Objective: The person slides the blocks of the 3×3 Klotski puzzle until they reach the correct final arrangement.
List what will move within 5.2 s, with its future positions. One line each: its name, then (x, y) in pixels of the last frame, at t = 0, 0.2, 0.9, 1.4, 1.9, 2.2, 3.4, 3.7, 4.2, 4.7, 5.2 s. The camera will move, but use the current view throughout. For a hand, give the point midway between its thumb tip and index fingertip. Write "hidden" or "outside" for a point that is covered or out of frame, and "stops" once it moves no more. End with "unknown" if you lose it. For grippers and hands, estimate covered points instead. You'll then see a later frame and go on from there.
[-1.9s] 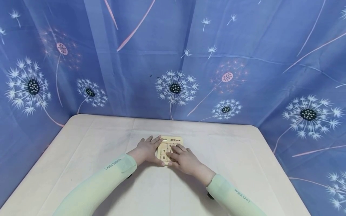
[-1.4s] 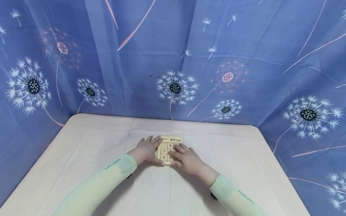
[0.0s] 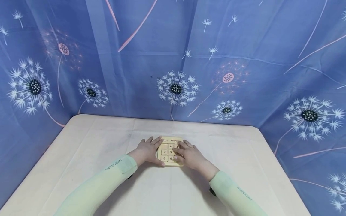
right hand: (175, 153) (175, 153) (175, 153) (174, 152) (172, 153) (172, 152) (170, 152) (170, 152) (170, 152) (178, 150) (182, 151)

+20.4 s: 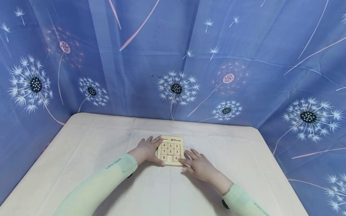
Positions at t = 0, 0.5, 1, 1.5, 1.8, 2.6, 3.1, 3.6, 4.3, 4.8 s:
right hand: (182, 164) (183, 165) (183, 164) (182, 164) (182, 165) (174, 162) (169, 162) (169, 163) (172, 163) (174, 163)

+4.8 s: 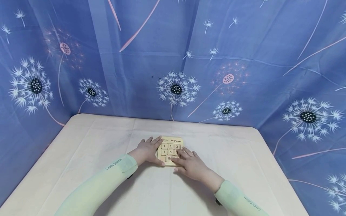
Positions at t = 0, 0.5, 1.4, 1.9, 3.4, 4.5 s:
right hand: (174, 164) (176, 164) (177, 163) (177, 163) (168, 158) (169, 159)

